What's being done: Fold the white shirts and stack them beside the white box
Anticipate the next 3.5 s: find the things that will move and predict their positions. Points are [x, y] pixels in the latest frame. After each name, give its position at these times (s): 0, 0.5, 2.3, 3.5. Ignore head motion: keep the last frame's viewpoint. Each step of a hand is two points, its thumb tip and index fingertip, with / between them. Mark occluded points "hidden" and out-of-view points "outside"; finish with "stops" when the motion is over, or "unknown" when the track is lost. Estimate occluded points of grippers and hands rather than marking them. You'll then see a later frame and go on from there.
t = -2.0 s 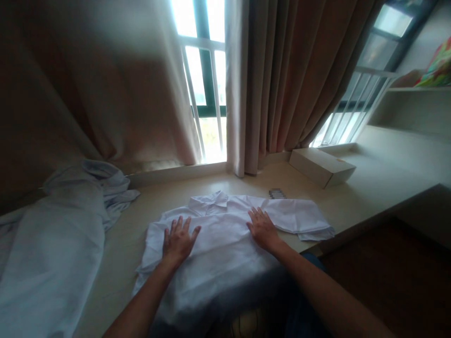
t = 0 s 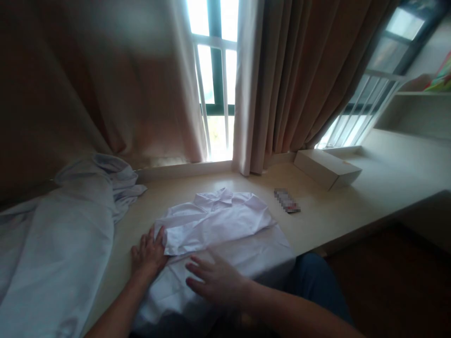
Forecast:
left hand: [170, 246]/[164, 229] [174, 231]/[172, 239] [163, 246]/[155, 238] [162, 235]/[161, 230]
right hand: [203, 284]/[195, 280] [271, 226]/[268, 215] unknown

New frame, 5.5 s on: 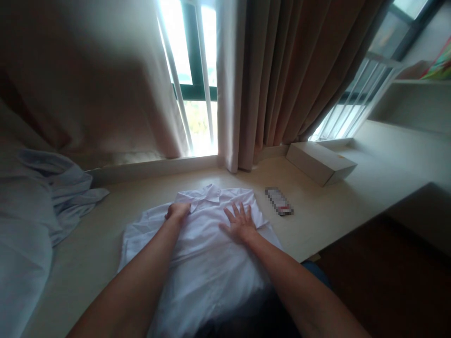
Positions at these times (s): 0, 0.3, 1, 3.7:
white collared shirt: [204, 252] [205, 250] [198, 253] [199, 271]
right hand: [222, 225]/[227, 208] [221, 225]/[227, 208] [218, 202]/[220, 192] [261, 232]/[263, 232]

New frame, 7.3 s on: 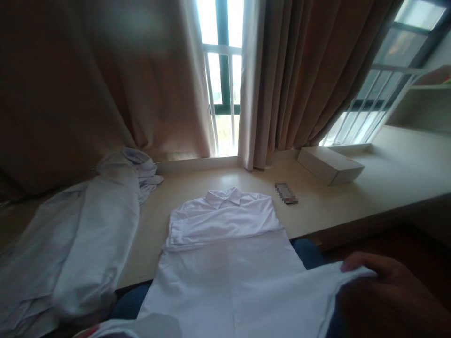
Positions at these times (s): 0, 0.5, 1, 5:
white collared shirt: [227, 258] [218, 226] [219, 226] [218, 216]
right hand: [347, 278]/[344, 275] [262, 178]/[264, 181] [254, 180]/[257, 183] [250, 202]/[251, 192]

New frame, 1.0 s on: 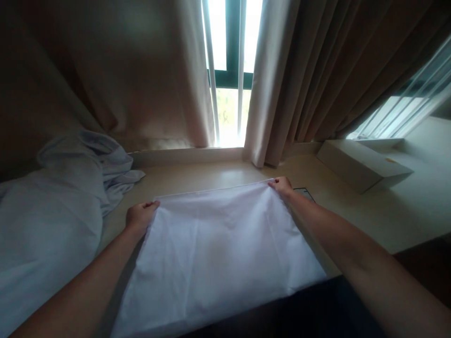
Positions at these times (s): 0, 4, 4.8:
left hand: [161, 204]/[156, 208] [155, 235]/[147, 240] [135, 318]/[123, 299]
right hand: [268, 184]/[272, 187] [268, 224]/[268, 206] [298, 261]/[298, 241]

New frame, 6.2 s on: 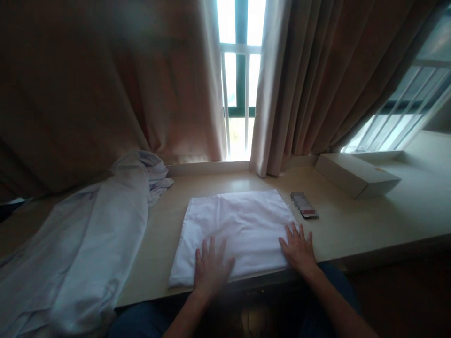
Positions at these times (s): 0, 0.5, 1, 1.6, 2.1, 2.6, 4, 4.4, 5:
white collared shirt: [238, 231] [237, 233] [237, 234] [229, 234] [233, 233] [235, 237] [235, 232] [232, 230] [230, 234]
left hand: [231, 260]/[224, 241] [203, 239]/[195, 226] [206, 226]/[198, 216] [191, 212]/[186, 209] [192, 217]/[190, 212] [190, 218]/[189, 213] [226, 213]/[223, 202] [222, 207]/[215, 198] [200, 216]/[193, 207]
right hand: [280, 238]/[284, 225] [272, 227]/[276, 215] unknown

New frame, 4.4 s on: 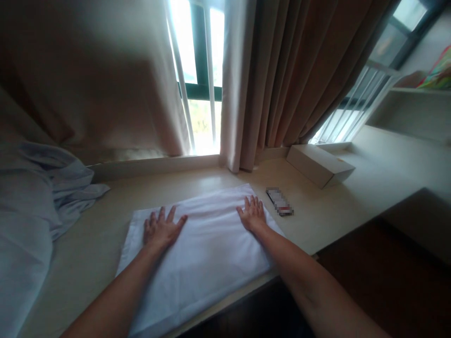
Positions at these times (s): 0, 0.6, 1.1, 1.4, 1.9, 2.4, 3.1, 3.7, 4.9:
left hand: [185, 218]/[175, 207] [153, 236]/[141, 224] [153, 235]/[141, 225] [153, 236]/[142, 224] [153, 236]/[142, 225] [157, 262]/[149, 241] [156, 303]/[149, 276] [156, 299]/[150, 274] [156, 291]/[151, 268]
right hand: [239, 208]/[247, 198] [239, 209]/[243, 198] [198, 217]/[201, 205] [234, 197]/[240, 189] [229, 210]/[233, 196] [231, 251]/[233, 230] [231, 254]/[234, 233] unknown

